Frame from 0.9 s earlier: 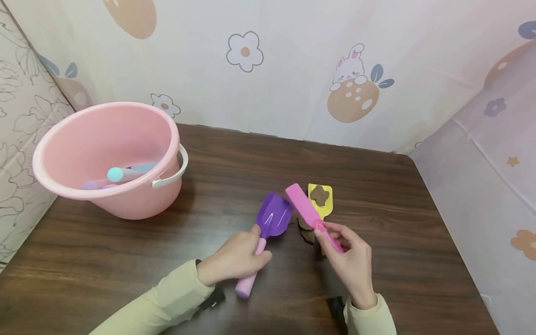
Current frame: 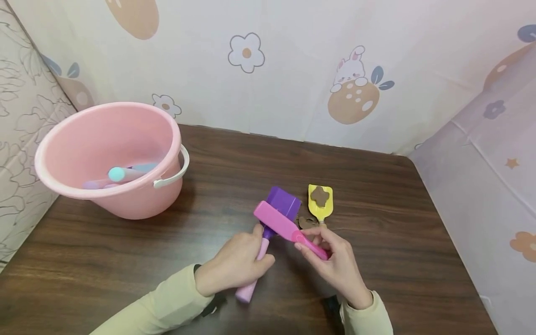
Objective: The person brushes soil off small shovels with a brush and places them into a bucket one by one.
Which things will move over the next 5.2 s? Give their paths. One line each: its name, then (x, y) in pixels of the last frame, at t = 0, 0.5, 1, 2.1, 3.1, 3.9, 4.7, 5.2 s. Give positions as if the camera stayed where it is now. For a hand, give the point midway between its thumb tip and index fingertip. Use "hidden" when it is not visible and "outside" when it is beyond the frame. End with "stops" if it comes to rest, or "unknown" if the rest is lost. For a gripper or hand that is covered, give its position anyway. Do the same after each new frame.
pink brush: (291, 231) (291, 228) (323, 207) (292, 241) (325, 213) (305, 232) (296, 241) (307, 229)
right hand: (308, 244) (308, 240) (336, 226) (310, 253) (340, 234) (314, 246) (307, 254) (315, 245)

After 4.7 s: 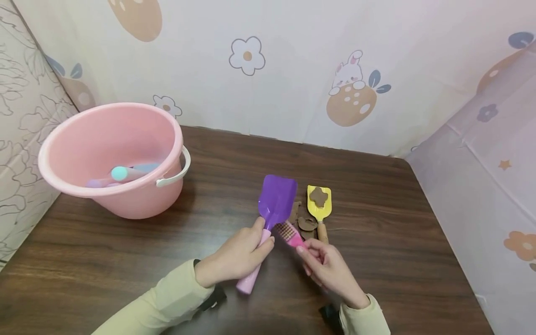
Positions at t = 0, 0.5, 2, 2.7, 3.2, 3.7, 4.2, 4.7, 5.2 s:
pink brush: (296, 241) (307, 228) (312, 219) (316, 221) (317, 223) stops
purple shovel with pink handle: (270, 224) (270, 238) (206, 184) (136, 144) (121, 145) (125, 155) (124, 158) stops
left hand: (277, 241) (278, 252) (210, 205) (136, 159) (115, 156) (118, 164) (117, 170) (117, 171) (118, 161)
right hand: (307, 254) (315, 244) (323, 235) (325, 236) (327, 240) (327, 241) stops

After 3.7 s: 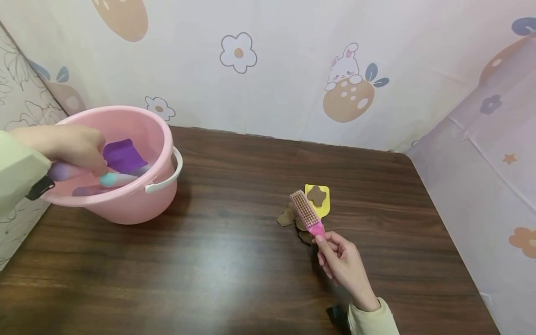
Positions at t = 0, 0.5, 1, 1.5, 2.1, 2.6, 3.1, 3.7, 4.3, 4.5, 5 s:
pink brush: (314, 225) (314, 226) (314, 227) (313, 227) (316, 228) (317, 226) (327, 224) (335, 224) stops
purple shovel with pink handle: (111, 160) (110, 163) (111, 165) (112, 166) (112, 172) stops
left hand: (104, 170) (104, 175) (104, 176) (105, 166) (129, 145) (189, 170) (259, 223) (302, 233) (330, 238) (332, 241) (327, 241)
right hand: (324, 242) (324, 244) (324, 245) (325, 245) (327, 245) (328, 244) (338, 240) (346, 237) stops

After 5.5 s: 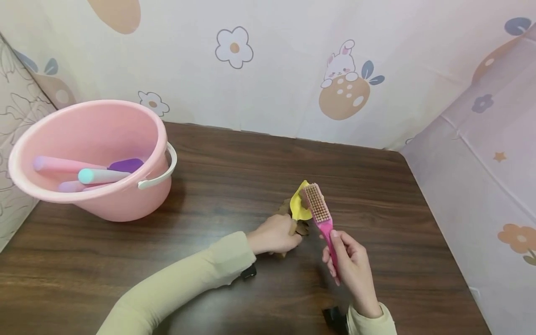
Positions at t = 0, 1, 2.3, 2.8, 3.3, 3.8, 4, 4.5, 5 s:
pink brush: (324, 222) (290, 235) (300, 221) (322, 212) (292, 233) (291, 231) (290, 227) (322, 210) (290, 230)
yellow shovel with wooden handle: (296, 218) (258, 224) (262, 231) (262, 229) (261, 227) (262, 228) (261, 226) (264, 239) (262, 225)
brown flower-shaped soil piece: (303, 196) (274, 198) (291, 196) (301, 192) stops
left hand: (302, 243) (267, 250) (268, 255) (268, 255) (267, 252) (268, 253) (268, 253) (268, 266) (268, 250)
right hand: (337, 236) (310, 248) (318, 234) (340, 227) (312, 247) (308, 247) (311, 242) (339, 226) (309, 244)

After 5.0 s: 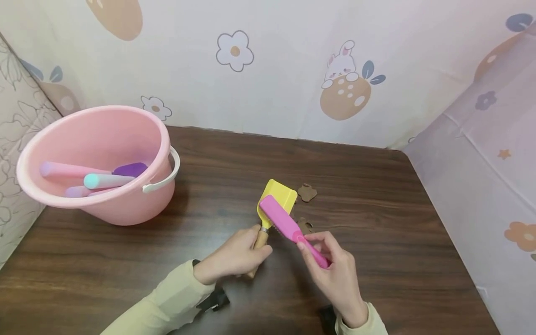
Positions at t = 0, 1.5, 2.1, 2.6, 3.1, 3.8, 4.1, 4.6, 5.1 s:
pink brush: (293, 231) (324, 214) (288, 239) (283, 244) (302, 231) (313, 228) (289, 245) (291, 245) (332, 215)
yellow shovel with wooden handle: (265, 226) (253, 232) (262, 228) (262, 237) (267, 244) (268, 236) (271, 236) (268, 243) (265, 254)
left hand: (272, 251) (259, 256) (267, 254) (269, 259) (272, 269) (274, 261) (280, 259) (273, 267) (266, 280)
right hand: (313, 244) (340, 229) (304, 249) (299, 256) (317, 244) (326, 241) (306, 255) (308, 254) (342, 230)

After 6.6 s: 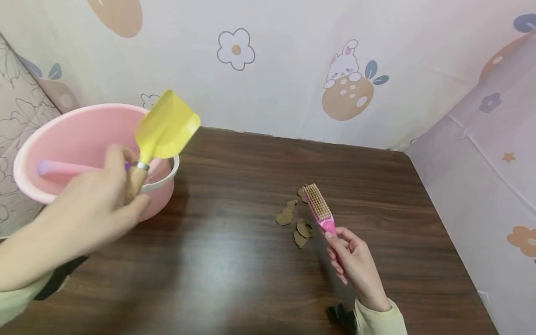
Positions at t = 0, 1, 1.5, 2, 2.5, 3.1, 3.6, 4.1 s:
yellow shovel with wooden handle: (146, 158) (91, 149) (102, 159) (111, 164) (121, 169) (133, 171) (134, 171) hidden
left hand: (148, 180) (87, 162) (89, 166) (97, 162) (111, 167) (120, 175) (127, 163) (169, 185)

